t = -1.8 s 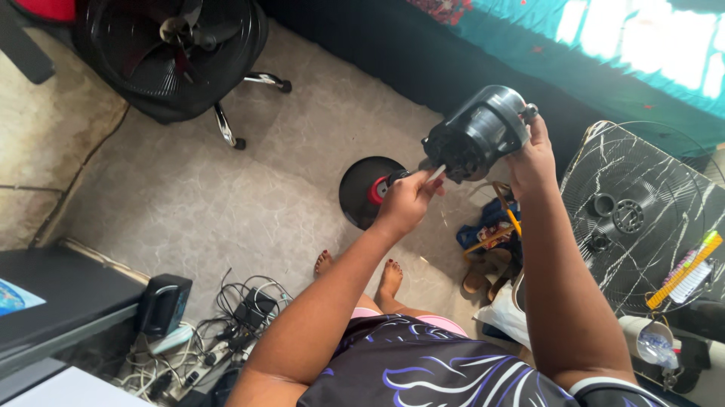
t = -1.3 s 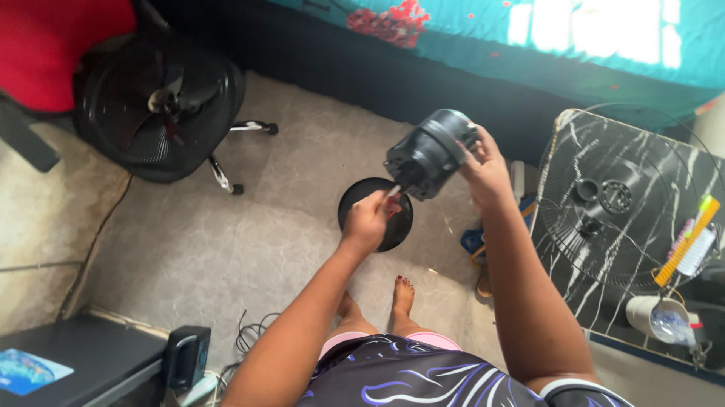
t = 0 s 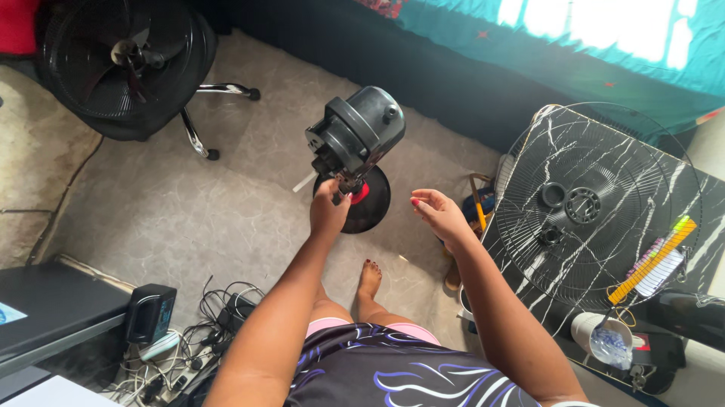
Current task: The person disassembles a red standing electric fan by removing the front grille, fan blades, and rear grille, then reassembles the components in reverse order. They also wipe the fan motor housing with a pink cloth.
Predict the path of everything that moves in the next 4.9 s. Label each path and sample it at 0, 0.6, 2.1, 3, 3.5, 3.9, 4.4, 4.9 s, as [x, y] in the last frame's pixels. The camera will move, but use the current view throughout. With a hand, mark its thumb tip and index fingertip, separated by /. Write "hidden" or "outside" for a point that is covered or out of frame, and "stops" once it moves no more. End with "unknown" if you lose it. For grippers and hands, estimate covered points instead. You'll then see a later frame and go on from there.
red and black standing fan (base, column and motor head): [353, 158] [357, 161] [316, 93] [341, 82] [355, 67] outside outside outside
left hand: [350, 193]/[339, 181] [370, 180]/[368, 163] [321, 94]/[321, 78] [327, 84]/[329, 50] [277, 103]/[266, 100] [277, 91]/[270, 119] [337, 72]/[320, 78] outside
right hand: [413, 203]/[412, 196] [402, 201]/[403, 195] [330, 115]/[343, 110] [321, 97]/[324, 104] [375, 26]/[371, 35] outside outside outside

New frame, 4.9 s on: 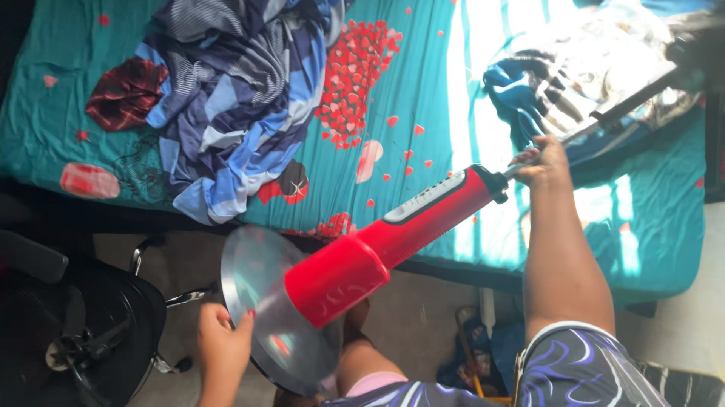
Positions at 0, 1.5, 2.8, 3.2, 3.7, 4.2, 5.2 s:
red and black standing fan (base, column and motor head): [473, 188] [495, 190] [471, 171] [486, 176] [492, 179] [451, 154] [481, 173]
left hand: [251, 316]/[227, 322] [350, 203]/[347, 198] [354, 212]/[351, 206] [366, 209]/[363, 214] [382, 228]/[378, 212] [325, 223]/[328, 214] [369, 208]/[375, 228]
right hand: [536, 139]/[539, 149] [381, 235]/[388, 217] [356, 219]/[362, 200] [363, 223]/[367, 198] [368, 218]/[372, 196] [370, 216]/[375, 195] [362, 215]/[368, 196]

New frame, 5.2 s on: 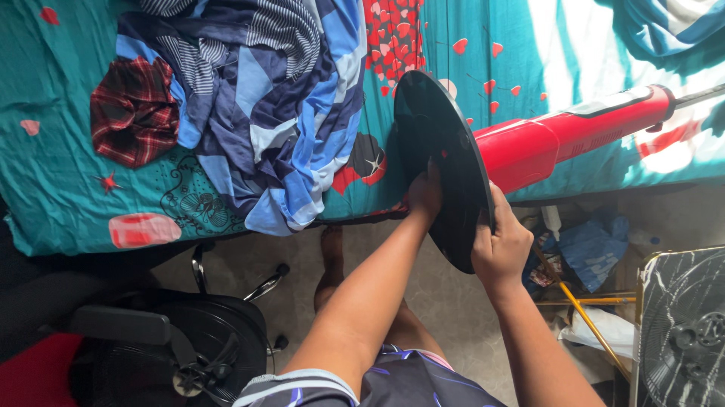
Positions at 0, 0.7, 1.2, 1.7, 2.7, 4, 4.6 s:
red and black standing fan (base, column and motor head): [630, 111] [635, 124] [613, 131] [617, 124] [677, 113] [669, 108] [679, 136]
left hand: [432, 161]/[436, 180] [441, 186]/[436, 157] [407, 198]/[399, 199] [440, 209]/[422, 208] [422, 126]/[408, 137] [456, 186]/[409, 163] [475, 181]/[471, 181]
right hand: [485, 206]/[490, 179] [488, 216]/[493, 185] [442, 222]/[454, 183] [422, 244]/[440, 203] [495, 207]/[481, 200] [466, 147]/[465, 142] [654, 150]/[616, 123]

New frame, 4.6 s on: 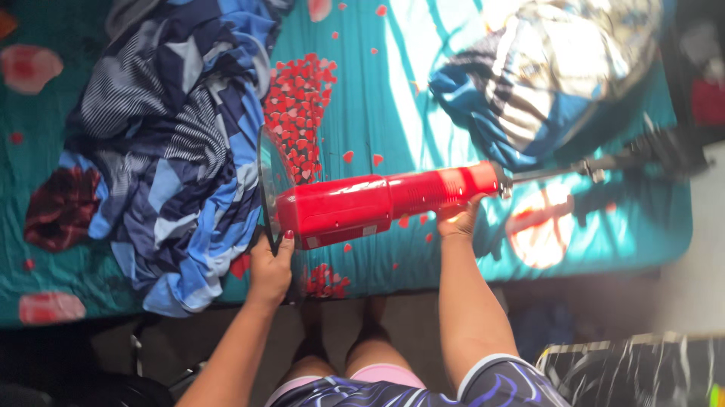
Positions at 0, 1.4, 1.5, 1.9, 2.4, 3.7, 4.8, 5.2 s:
red and black standing fan (base, column and motor head): [473, 182] [488, 196] [487, 199] [484, 196] [484, 194] [491, 195] [492, 198] [480, 197]
left hand: [290, 234]/[294, 234] [284, 176]/[283, 176] [287, 172]/[284, 172] [283, 163]/[266, 161] [359, 250]/[337, 212] [350, 232]/[366, 180] [341, 237]/[332, 187] [245, 223]/[221, 224]
right hand: [484, 196]/[465, 177] [494, 180]/[488, 189] [491, 180]/[485, 187] [490, 175]/[484, 186] [492, 174]/[488, 183] [497, 179]/[490, 188] [541, 198]/[516, 187] [544, 199]/[512, 185]

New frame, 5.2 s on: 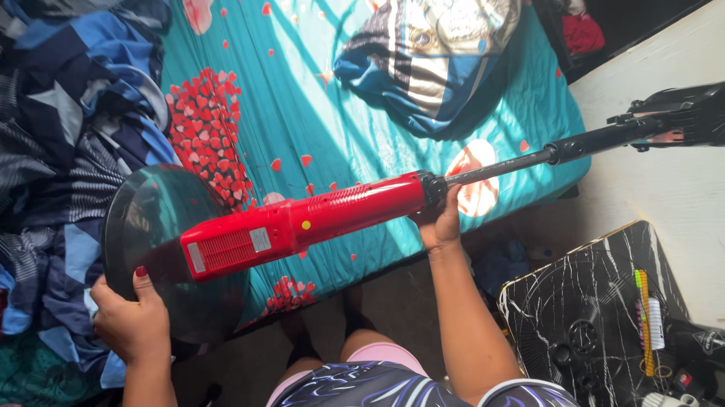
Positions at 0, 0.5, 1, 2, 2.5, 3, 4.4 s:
red and black standing fan (base, column and motor head): [402, 194] [403, 193] [393, 195] [390, 196] [381, 202] [346, 207] [203, 377]
left hand: [145, 272]/[114, 279] [136, 266]/[111, 281] [127, 269]/[100, 288] [118, 300]/[97, 311] [115, 295]/[99, 290] [90, 389]/[76, 388] outside
right hand: [463, 186]/[432, 175] [474, 178]/[438, 174] [468, 177]/[432, 174] [539, 150]/[514, 159] [526, 140]/[506, 151] [485, 95]/[468, 116] [151, 319]/[157, 317]

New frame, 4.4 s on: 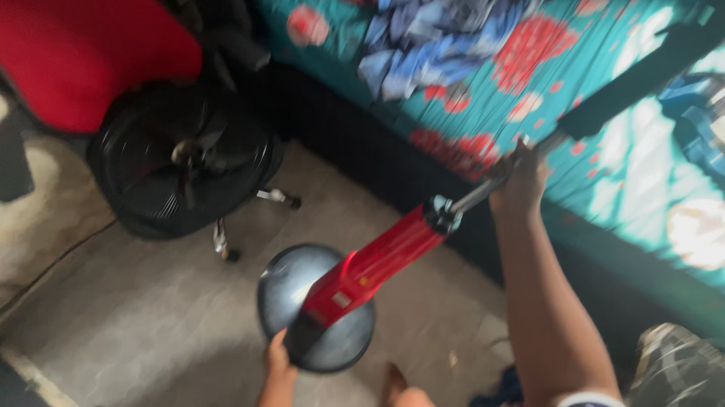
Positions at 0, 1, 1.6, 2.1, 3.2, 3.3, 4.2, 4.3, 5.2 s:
red and black standing fan (base, column and motor head): [421, 230] [368, 255] [358, 265] [354, 262] [349, 253] [349, 254] [342, 254] [343, 249] [339, 249]
left hand: [281, 320]/[290, 319] [326, 301]/[328, 301] [349, 271]/[345, 240] [359, 236]/[361, 224] [355, 233]/[353, 228] [355, 233]/[352, 231] [352, 229]/[346, 221] [352, 229]/[346, 222] [344, 220]/[340, 216]
right hand: [523, 143]/[523, 149] [393, 194]/[398, 201] [355, 223]/[357, 235] [353, 267]/[374, 252] [359, 246]/[343, 254] [357, 240]/[345, 250] [346, 252]/[354, 253] [352, 240]/[348, 247] [339, 242]/[345, 245]

